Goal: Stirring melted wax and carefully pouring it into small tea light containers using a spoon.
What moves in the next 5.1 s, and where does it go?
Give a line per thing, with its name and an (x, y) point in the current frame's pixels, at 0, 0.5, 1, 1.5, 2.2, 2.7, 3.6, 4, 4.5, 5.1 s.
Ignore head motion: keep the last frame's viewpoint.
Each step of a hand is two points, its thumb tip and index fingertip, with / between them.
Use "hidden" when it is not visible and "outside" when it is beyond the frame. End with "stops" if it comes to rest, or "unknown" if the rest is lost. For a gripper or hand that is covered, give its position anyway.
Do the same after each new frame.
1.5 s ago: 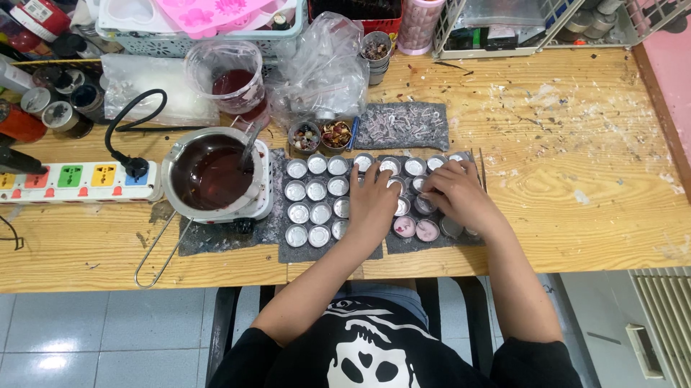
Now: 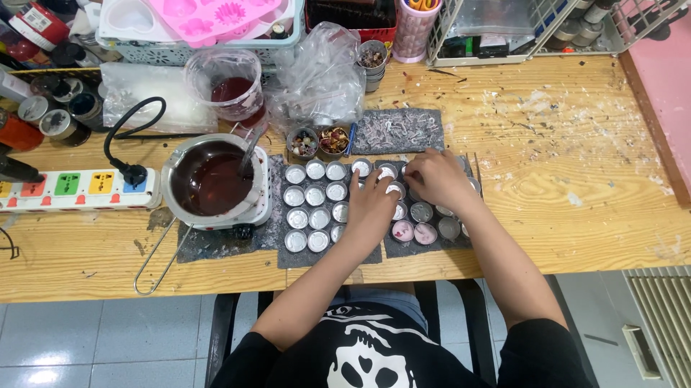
left hand: (390, 205)/(394, 199) (394, 206)/(397, 194) (396, 206)/(400, 188) (398, 206)/(402, 188) (399, 207)/(402, 188) (400, 207)/(403, 186) (401, 205)/(405, 180) (402, 206)/(404, 183) (402, 205)/(404, 182) (395, 217)/(398, 200)
right hand: (409, 180)/(410, 177) (413, 182)/(415, 177) (436, 182)/(437, 176) (468, 172)/(467, 167) (476, 188)/(477, 179) (464, 175)/(462, 168) (472, 181)/(473, 175) (471, 171)/(472, 166) (472, 176)/(469, 174) (466, 177)/(470, 172)

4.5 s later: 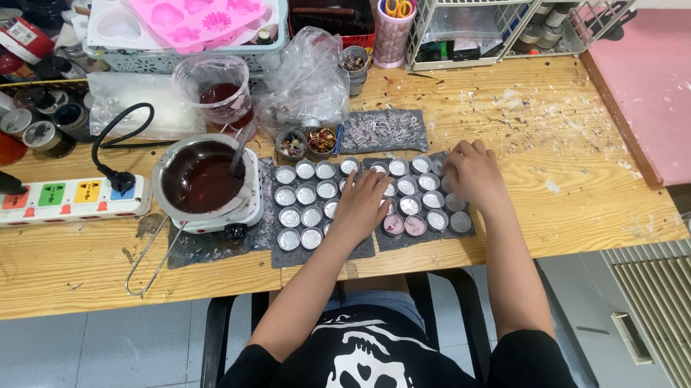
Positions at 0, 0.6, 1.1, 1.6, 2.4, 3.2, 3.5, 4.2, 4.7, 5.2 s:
steel melting pot with wire handle: (204, 179) (204, 179) (204, 179) (215, 175) (219, 176) (223, 176) (225, 173) (216, 170) (211, 169) (219, 171)
metal spoon: (240, 151) (240, 151) (240, 151) (235, 160) (233, 170) (242, 188) (252, 177) stops
metal tweezers: (462, 169) (462, 169) (462, 169) (462, 169) (462, 169) (462, 169) (462, 169) (471, 159) (494, 140) (332, 131)
left hand: (388, 202)/(389, 179) (381, 212)/(383, 195) (276, 223)/(268, 202) (185, 242)/(157, 222) (180, 243)/(164, 222) (181, 244)/(166, 222) (186, 242)/(169, 220) (239, 253)/(203, 224) (234, 256)/(196, 224) (183, 245)/(156, 219)
right hand: (452, 171)/(449, 169) (446, 172)/(449, 167) (385, 167)/(379, 154) (244, 142)/(239, 142) (252, 156)/(244, 155) (263, 191)/(255, 172) (402, 144)/(402, 133) (471, 168)/(480, 169) (499, 140)/(493, 142) (333, 144)/(324, 132)

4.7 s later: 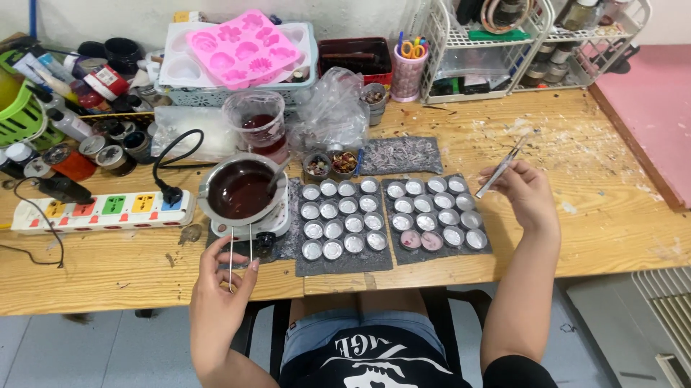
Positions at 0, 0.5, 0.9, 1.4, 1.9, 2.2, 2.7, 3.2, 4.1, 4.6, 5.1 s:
metal tweezers: (500, 168) (345, 156) (257, 188) (244, 183) (242, 188) (251, 176) (238, 191) (240, 195) (277, 157) (434, 139) (446, 142)
left hand: (257, 265)/(226, 236) (214, 253)/(193, 230) (215, 243)/(199, 222) (212, 244)/(173, 225) (197, 223)/(205, 218) (195, 227)/(209, 223) (194, 228)/(208, 224) (196, 228)/(210, 223) (194, 228)/(210, 224) (185, 229)/(199, 225) (181, 228)/(196, 225)
right hand: (504, 167)/(498, 170) (347, 167)/(340, 157) (267, 188)/(270, 177) (255, 179)/(262, 171) (250, 183)/(256, 177) (264, 172)/(270, 166) (245, 187)/(252, 179) (245, 190)/(252, 181) (290, 157)/(298, 152) (427, 141)/(436, 138) (441, 143)/(450, 141)

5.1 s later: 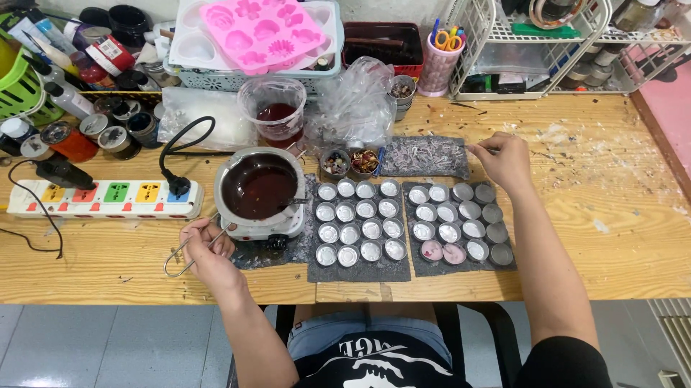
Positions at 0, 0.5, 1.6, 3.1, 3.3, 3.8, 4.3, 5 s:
steel melting pot with wire handle: (260, 188) (259, 188) (257, 189) (266, 195) (267, 194) (269, 194) (269, 193) (274, 198)
metal spoon: (298, 200) (298, 200) (298, 200) (298, 200) (298, 200) (298, 200) (298, 200) (278, 189)
metal tweezers: (475, 148) (474, 152) (460, 226) (354, 197) (386, 216) (384, 229) hidden hidden
tea light cup with pink wax: (432, 250) (432, 250) (432, 250) (432, 250) (432, 250) (432, 250) (432, 250) (287, 195)
right hand: (469, 148)/(478, 147) (465, 153)/(475, 153) (457, 223)/(461, 216) (367, 192)/(376, 184) (396, 211)/(401, 207) (394, 234)/(404, 239) (345, 223)/(352, 197) (312, 153)/(301, 162)

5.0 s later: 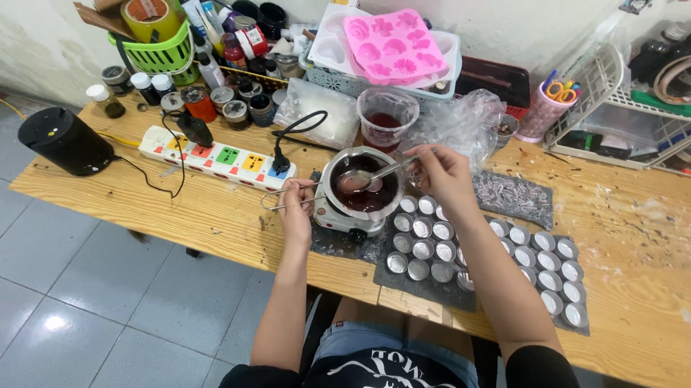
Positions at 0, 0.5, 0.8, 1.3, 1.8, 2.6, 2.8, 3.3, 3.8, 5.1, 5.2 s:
metal spoon: (378, 175) (392, 162) (376, 170) (372, 176) (367, 177) (371, 172) (379, 176) (381, 173) (381, 173) (392, 180) (392, 173)
tea light cup with pink wax: (373, 185) (365, 183) hidden hidden hidden hidden hidden hidden hidden (354, 193) (349, 193)
right hand: (420, 150)/(405, 156) (422, 161)/(417, 158) (401, 175)/(397, 169) (394, 185)/(391, 178) (392, 189)/(385, 181) (396, 184)/(390, 176) (406, 177)/(399, 173) (409, 176)/(402, 173) (405, 177)/(401, 173) (422, 159)/(408, 164) (428, 156)/(414, 161)

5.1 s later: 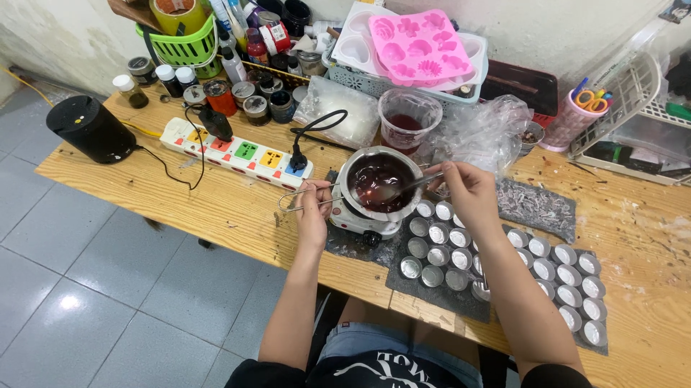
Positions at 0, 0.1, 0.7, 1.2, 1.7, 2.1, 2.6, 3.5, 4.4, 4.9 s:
metal spoon: (410, 185) (410, 178) (393, 186) (394, 190) (399, 187) (396, 187) (405, 176) (411, 183) (421, 178) (421, 178)
metal tweezers: (484, 275) (484, 275) (484, 275) (484, 275) (484, 275) (484, 275) (484, 275) hidden (482, 238) (489, 245)
right hand: (442, 166)/(427, 171) (449, 164)/(435, 168) (413, 193)/(410, 187) (415, 196)/(414, 190) (419, 195)/(416, 190) (419, 194)/(416, 188) (422, 190)/(421, 184) (443, 162)/(430, 168) (476, 250)/(495, 259) (488, 252)/(499, 256)

